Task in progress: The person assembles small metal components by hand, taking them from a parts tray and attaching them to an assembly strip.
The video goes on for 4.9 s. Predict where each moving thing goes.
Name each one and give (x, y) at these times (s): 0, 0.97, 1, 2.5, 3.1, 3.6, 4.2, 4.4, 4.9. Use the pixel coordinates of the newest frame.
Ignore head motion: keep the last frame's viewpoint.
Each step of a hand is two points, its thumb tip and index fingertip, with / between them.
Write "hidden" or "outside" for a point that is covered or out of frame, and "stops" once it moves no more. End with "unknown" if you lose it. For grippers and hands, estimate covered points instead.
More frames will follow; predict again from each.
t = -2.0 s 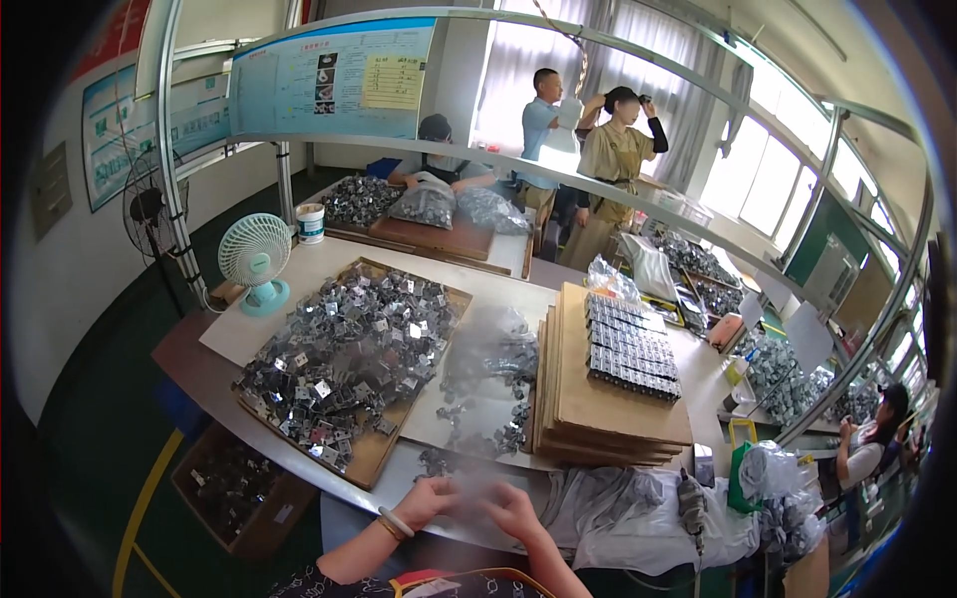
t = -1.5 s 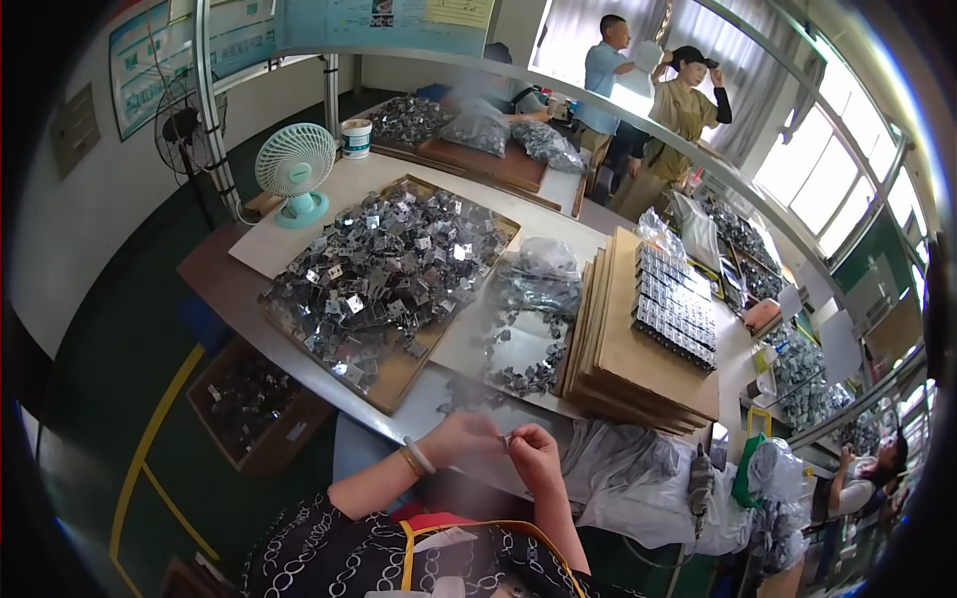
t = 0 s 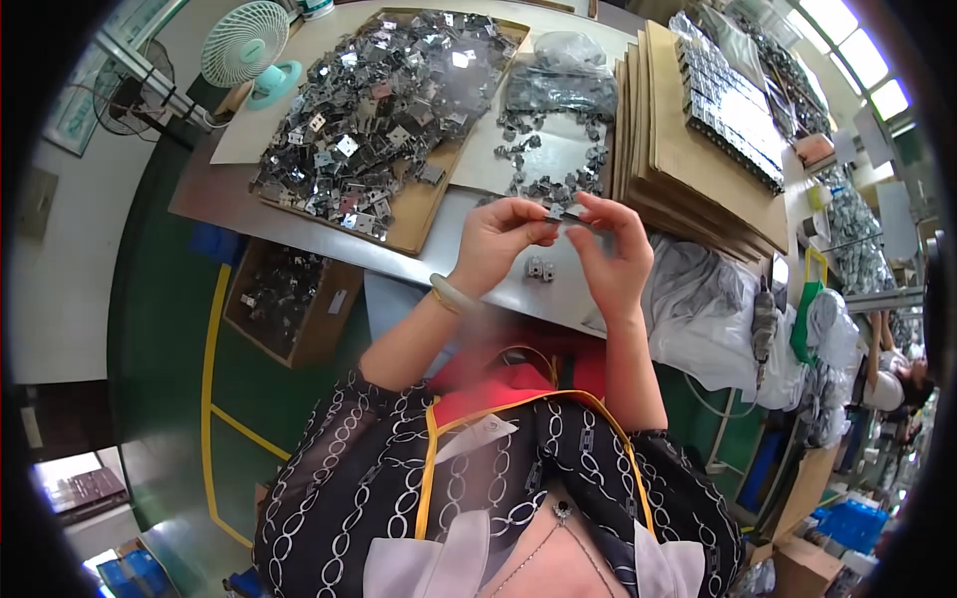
square metal hinge plate: hidden hidden hidden hidden (539, 228) (555, 225) (556, 237) (545, 232) (553, 243)
small metal clip: (567, 215) (558, 272) (559, 272) (566, 267) (587, 238) (576, 220) (591, 232) (583, 240) (562, 236)
left hand: (545, 228)/(548, 216) (435, 184)/(435, 187) (434, 184)/(435, 184) (525, 232)/(530, 209) (538, 239)/(539, 211) (554, 237)/(556, 214) (543, 236)/(542, 211) (544, 246)/(543, 218) (551, 254)/(551, 233)
right hand: (578, 225)/(586, 205) (562, 274)/(576, 261) (563, 275)/(577, 261) (567, 266)/(584, 252) (595, 242)/(612, 235) (587, 228)/(611, 225) (600, 236)/(625, 236) (592, 241)/(614, 240) (564, 243)/(589, 243)

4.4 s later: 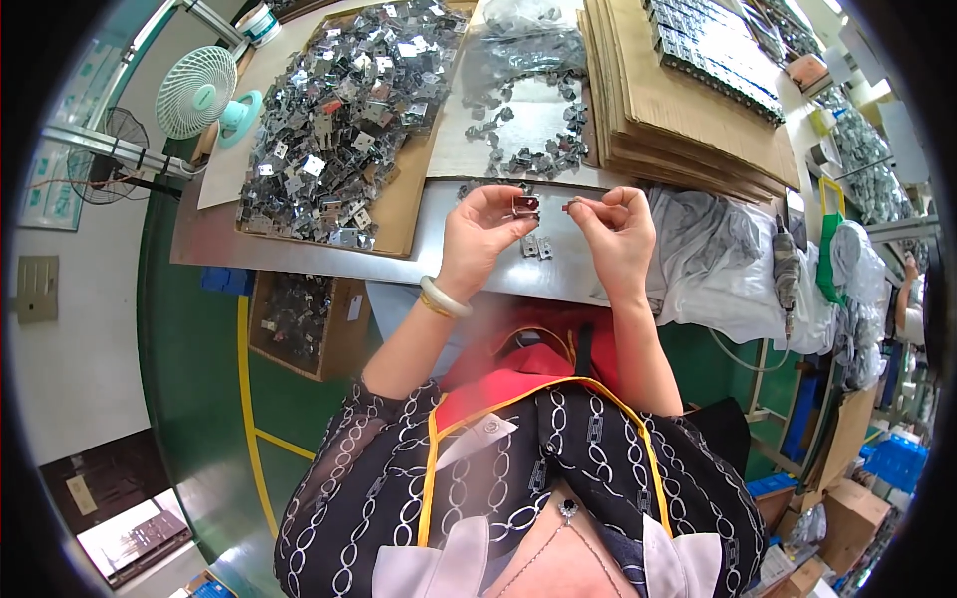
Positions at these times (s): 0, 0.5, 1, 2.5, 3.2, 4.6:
square metal hinge plate: (525, 206) (536, 216) (546, 212) hidden (526, 245) hidden
small metal clip: (568, 206) (544, 207) (548, 208) hidden hidden hidden
left hand: (527, 221)/(520, 191) (537, 228)/(531, 206) (539, 229)/(536, 211) (524, 306)/(529, 293) (529, 260)/(531, 233) (534, 220)/(534, 213)
right hand: (578, 205)/(603, 199) (547, 214)/(573, 209) (551, 218)/(572, 214) (537, 304)/(535, 274) (542, 256)/(547, 230) (550, 221)/(553, 214)

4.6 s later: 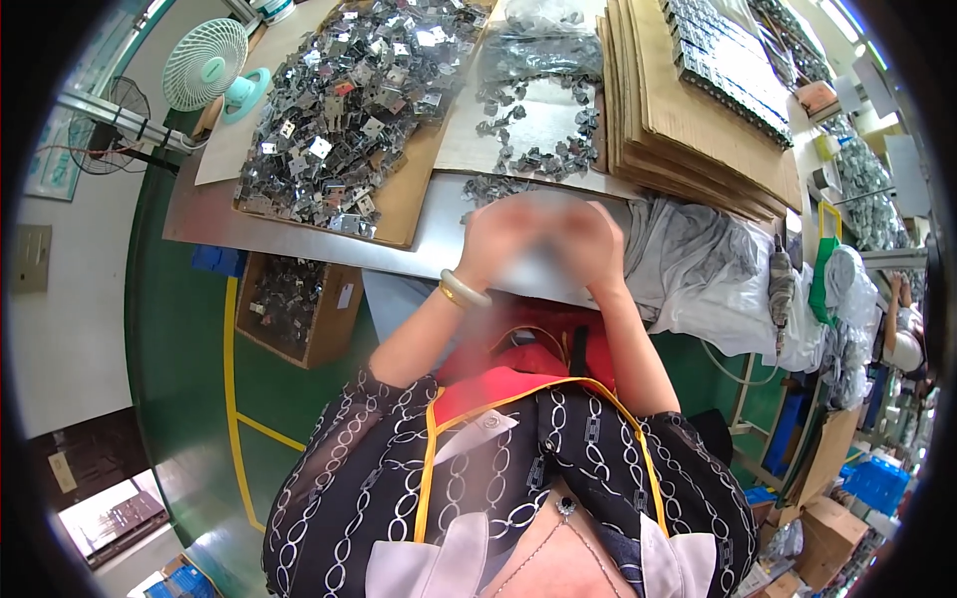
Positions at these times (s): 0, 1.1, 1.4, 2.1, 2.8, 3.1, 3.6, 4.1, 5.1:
square metal hinge plate: hidden hidden hidden hidden hidden hidden hidden (363, 94) (540, 225)
small metal clip: hidden (545, 230) (546, 240) (552, 242) (559, 242) (558, 239) (561, 241) (564, 242) (552, 220)
left hand: (540, 220)/(541, 213) (538, 234)/(540, 230) (532, 244)/(539, 238) (409, 129)/(398, 122) (392, 133)/(380, 115) (386, 138)/(375, 124) (391, 85)/(384, 65) (388, 95)/(378, 84) (541, 235)/(541, 214)
right hand: (556, 223)/(559, 216) (551, 239)/(551, 228) (547, 242)/(557, 220) (557, 244)/(575, 226) (564, 245)/(580, 230) (564, 244)/(579, 228) (561, 246)/(578, 230) (566, 248)/(582, 233) (559, 223)/(582, 213)

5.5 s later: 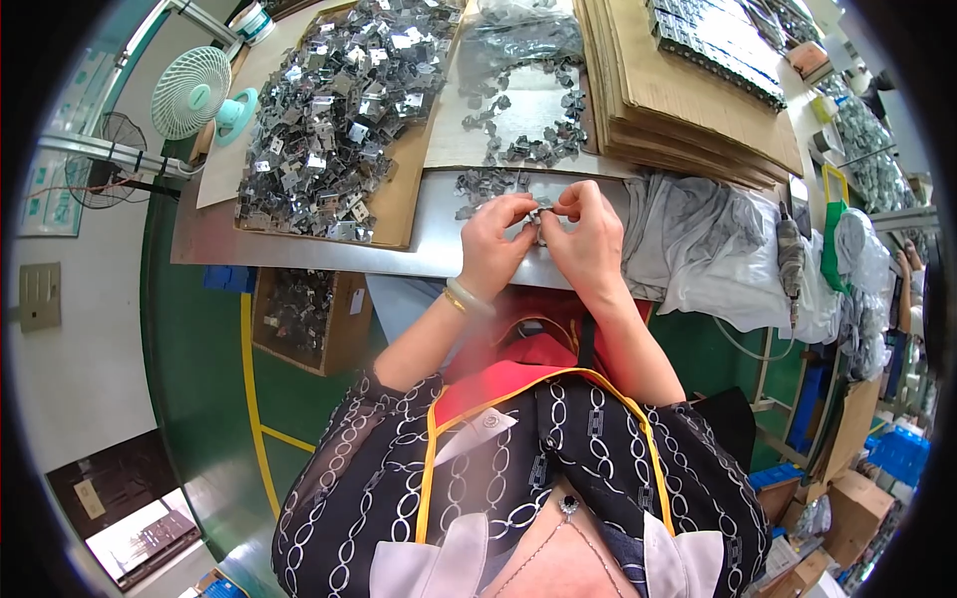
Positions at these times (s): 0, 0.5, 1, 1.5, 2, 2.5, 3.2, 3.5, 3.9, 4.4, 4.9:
square metal hinge plate: (535, 215) (541, 210) (550, 239) (542, 280) (523, 234) stops
square metal hinge plate: hidden hidden hidden hidden hidden hidden hidden hidden hidden (435, 130) (524, 212)
small metal clip: hidden hidden hidden hidden (522, 188) (533, 194) (536, 213) (537, 221) (545, 219) (558, 212) (559, 207)
left hand: (535, 223)/(533, 204) (535, 228)/(535, 208) (538, 260)/(540, 241) (523, 292)/(529, 282) (526, 229)/(513, 218) (527, 200)/(526, 183) (534, 218)/(537, 215) (522, 226)/(531, 220) (409, 106)/(407, 89) (440, 134)/(436, 121) (532, 220)/(526, 201)
right hand: (551, 212)/(568, 200) (548, 216)/(562, 206) (546, 250)/(546, 225) (537, 292)/(533, 268) (527, 195)/(535, 180) (544, 196)/(539, 190) (550, 218)/(552, 206) (545, 227)/(544, 213) (551, 222)/(564, 200) (564, 212)/(583, 193) (565, 206)/(590, 191)

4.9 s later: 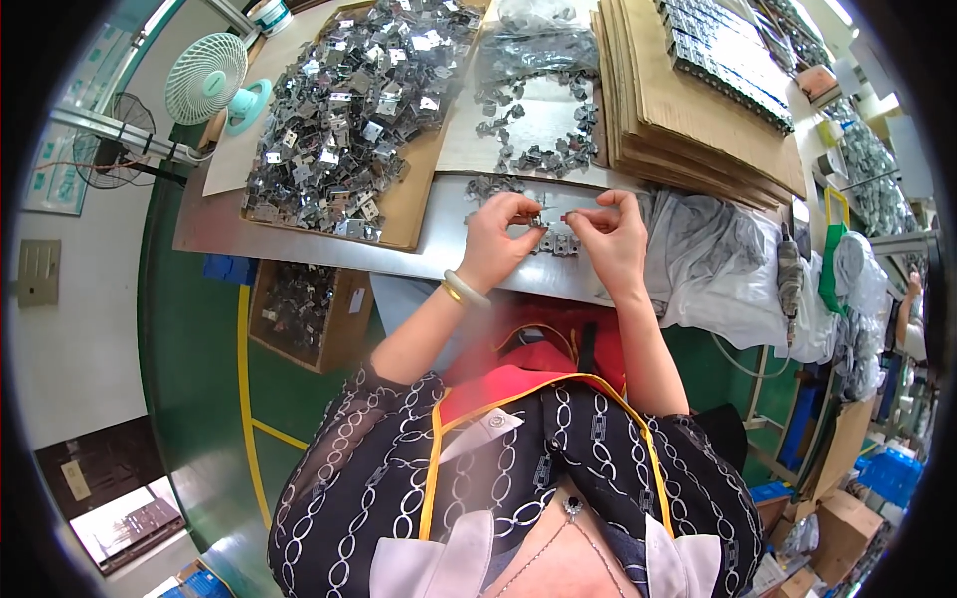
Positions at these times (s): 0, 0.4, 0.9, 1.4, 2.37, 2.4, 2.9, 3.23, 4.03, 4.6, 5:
square metal hinge plate: (532, 220) (539, 227) (547, 220) (556, 213) (544, 285) (545, 288) (507, 244) (522, 240) stops
small metal clip: hidden hidden hidden hidden hidden hidden hidden hidden (555, 185) (546, 228) (555, 230)
left hand: (540, 228)/(535, 209) (546, 233)/(543, 211) (548, 228)/(544, 210) (552, 229)/(549, 212) (531, 299)/(537, 284) (531, 302)/(537, 287) (512, 255)/(504, 241) (521, 224)/(513, 220) (546, 191)/(548, 188) (531, 234)/(536, 224) (402, 162)/(401, 163)
right hand: (573, 216)/(598, 203) (559, 217)/(585, 202) (559, 217)/(585, 203) (563, 217)/(580, 202) (539, 289)/(541, 271) (539, 293)/(541, 274) (556, 227)/(552, 204) (544, 194)/(541, 189) (562, 196)/(574, 191) (550, 235)/(553, 218) (561, 234)/(573, 214)

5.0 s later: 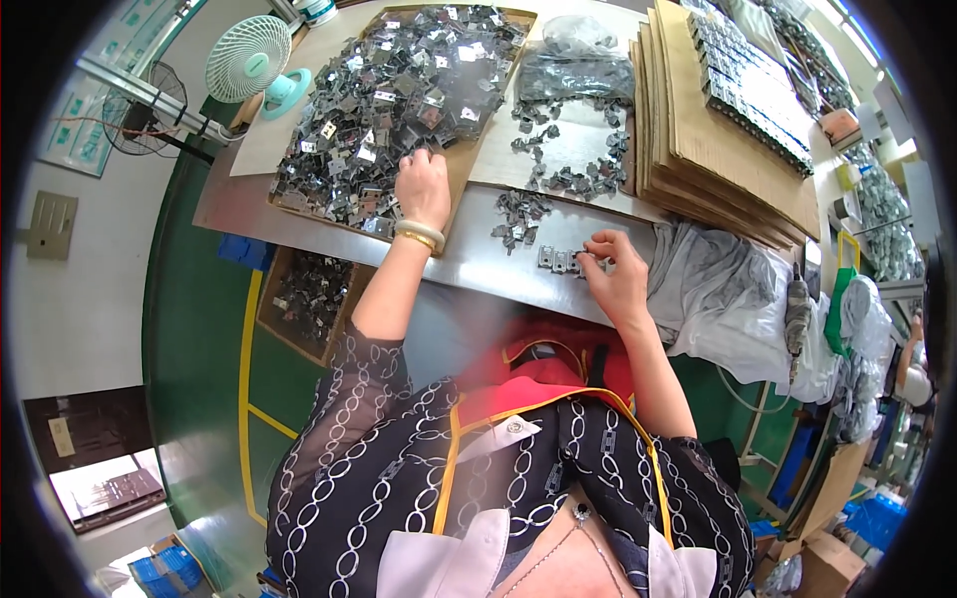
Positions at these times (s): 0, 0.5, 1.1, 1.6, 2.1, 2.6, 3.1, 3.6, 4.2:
square metal hinge plate: hidden (439, 166) (557, 233) (567, 235) (571, 232) (571, 239) (570, 235) (573, 283) (524, 279)
small metal clip: (580, 251) (587, 247) (575, 224) (573, 230) (577, 229) hidden hidden hidden hidden
left hand: (439, 168)/(438, 169) (441, 176)/(430, 156) (551, 244)/(553, 224) (561, 250)/(564, 229) (563, 249)/(564, 228) (565, 252)/(566, 234) (560, 258)/(562, 240) (557, 295)/(566, 282) (529, 290)/(531, 276)
right hand: (586, 255)/(600, 237) (592, 248)/(608, 231) (579, 231)/(600, 221) (573, 239)/(595, 229) (579, 238)/(596, 235) (578, 241)/(592, 239) (575, 245)/(584, 231) (567, 292)/(571, 270) (578, 294)/(582, 259)

